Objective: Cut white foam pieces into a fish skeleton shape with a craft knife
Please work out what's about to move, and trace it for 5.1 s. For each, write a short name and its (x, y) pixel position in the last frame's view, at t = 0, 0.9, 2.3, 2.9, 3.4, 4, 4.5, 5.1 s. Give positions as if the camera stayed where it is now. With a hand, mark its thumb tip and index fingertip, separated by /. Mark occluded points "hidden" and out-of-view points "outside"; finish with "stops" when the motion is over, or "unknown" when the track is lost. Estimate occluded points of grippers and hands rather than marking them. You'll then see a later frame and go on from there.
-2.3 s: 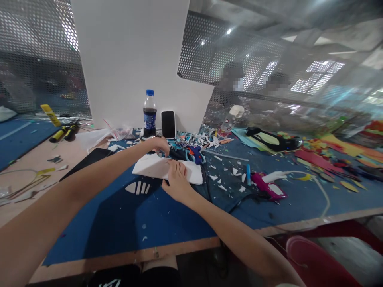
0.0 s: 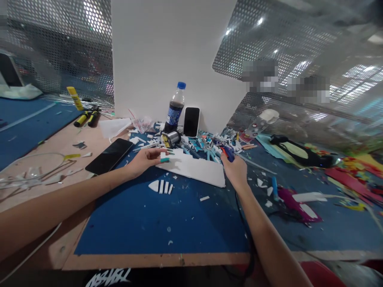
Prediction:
blue hot glue gun: (228, 153) (202, 158) (201, 158) (201, 158) (201, 158) (221, 152) (215, 155) (214, 161)
small white foam square: (163, 155) (166, 163) (166, 162) (166, 162) (167, 163) (165, 159) (167, 161) (173, 171)
left hand: (164, 160)/(167, 151) (166, 169)/(167, 160) (167, 169)/(167, 160) (167, 168)/(167, 159) (166, 168)/(167, 160) (164, 163)/(167, 154) (165, 165)/(169, 157) (171, 176)/(177, 164)
right hand: (222, 154)/(226, 159) (193, 165)/(201, 163) (198, 165)/(200, 160) (200, 166)/(201, 160) (199, 166)/(200, 160) (211, 156)/(220, 154) (206, 156)/(218, 155) (182, 162)/(182, 176)

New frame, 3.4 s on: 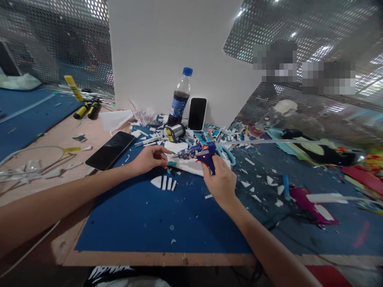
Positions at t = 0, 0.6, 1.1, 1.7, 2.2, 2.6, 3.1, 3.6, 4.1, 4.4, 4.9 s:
blue hot glue gun: (207, 154) (229, 148) (222, 151) (221, 155) stops
small white foam square: (170, 158) (169, 154) (170, 156) (177, 167) (183, 169) (182, 175) (179, 178) (174, 181) stops
short white foam strip: (174, 185) (174, 185) (174, 185) (174, 185) (174, 185) (174, 185) (158, 187) hidden hidden hidden hidden
medium white foam strip: (169, 183) (169, 183) (169, 183) (169, 183) (169, 183) (169, 183) (153, 185) hidden hidden hidden hidden
left hand: (170, 164)/(171, 155) (167, 158)/(171, 149) (168, 161)/(172, 152) (175, 173)/(181, 160) (175, 181)/(180, 150) (164, 189)/(172, 162) (148, 187)/(156, 161) (156, 210)/(160, 201) (158, 211)/(163, 200) (159, 210)/(163, 198) (153, 204)/(160, 194)
right hand: (205, 162)/(206, 156) (218, 152)/(228, 149) (212, 151)/(225, 151) (187, 159)/(186, 173) (184, 162)/(187, 176) (182, 167)/(190, 182) (180, 169)/(189, 184) (173, 174)/(182, 187) (175, 176)/(180, 187) (176, 175)/(180, 185) (178, 194)/(178, 178)

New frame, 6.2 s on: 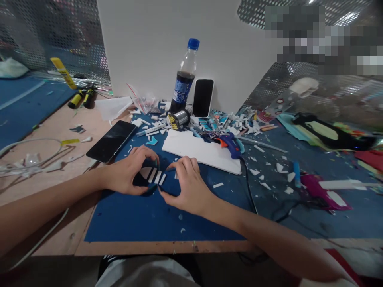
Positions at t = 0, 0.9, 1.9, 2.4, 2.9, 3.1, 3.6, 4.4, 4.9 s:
short white foam strip: (162, 179) (163, 179) (163, 179) (163, 179) (163, 179) (163, 179) (163, 180) (172, 172) (172, 172)
right hand: (164, 190)/(168, 172) (166, 190)/(166, 175) (166, 189)/(167, 175) (166, 189)/(166, 176) (167, 189)/(167, 176) (168, 189)/(167, 176) (167, 190)/(167, 177) (173, 184)/(176, 166) (176, 195)/(183, 196)

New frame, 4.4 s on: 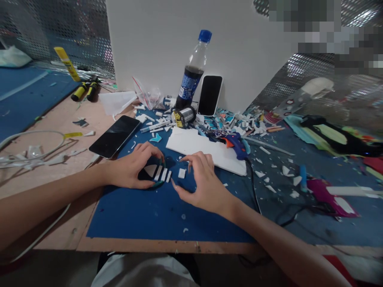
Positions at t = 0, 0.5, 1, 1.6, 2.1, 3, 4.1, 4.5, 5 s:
medium white foam strip: (164, 175) (163, 174) (164, 174) (169, 170) (174, 169) stops
left hand: (154, 181)/(159, 162) (155, 183)/(160, 163) (156, 182)/(161, 161) (159, 177)/(165, 159) (162, 176)/(168, 158) (170, 176)/(176, 158) (169, 176)/(180, 171) stops
right hand: (177, 183)/(181, 165) (180, 194)/(187, 196) (185, 190)/(186, 196) (194, 186)/(196, 193) (197, 188)/(200, 193) (197, 188)/(201, 193) (193, 183)/(200, 192) stops

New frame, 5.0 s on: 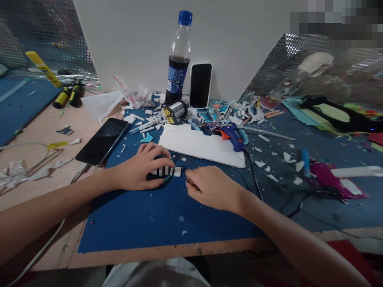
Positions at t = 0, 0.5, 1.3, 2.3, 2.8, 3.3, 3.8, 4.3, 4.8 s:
left hand: (163, 177)/(173, 169) (163, 177)/(169, 160) (163, 177)/(169, 159) (159, 180)/(164, 157) (159, 177)/(162, 158) (158, 178)/(163, 158) (157, 176)/(162, 159) (158, 177)/(163, 158) (157, 183)/(166, 169)
right hand: (189, 181)/(195, 188) (200, 176)/(201, 173) (181, 182)/(180, 160) (179, 181)/(179, 159) (176, 178)/(176, 161) (177, 178)/(177, 162) (177, 179)/(177, 163) (183, 182)/(181, 162) (184, 181)/(182, 164)

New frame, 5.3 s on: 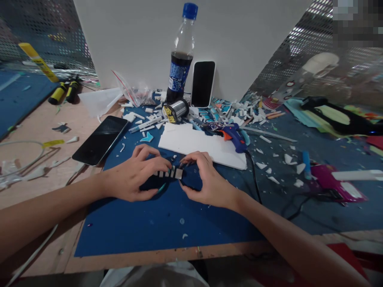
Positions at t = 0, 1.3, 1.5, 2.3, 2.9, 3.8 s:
left hand: (157, 186)/(167, 173) (157, 185)/(166, 175) (164, 185)/(169, 167) (169, 178)/(173, 165) (170, 178)/(173, 166) (152, 138)/(146, 136)
right hand: (185, 183)/(183, 165) (195, 176)/(196, 155) (193, 192)/(198, 158) (177, 212)/(182, 204) (168, 215)/(181, 202) (206, 166)/(214, 173)

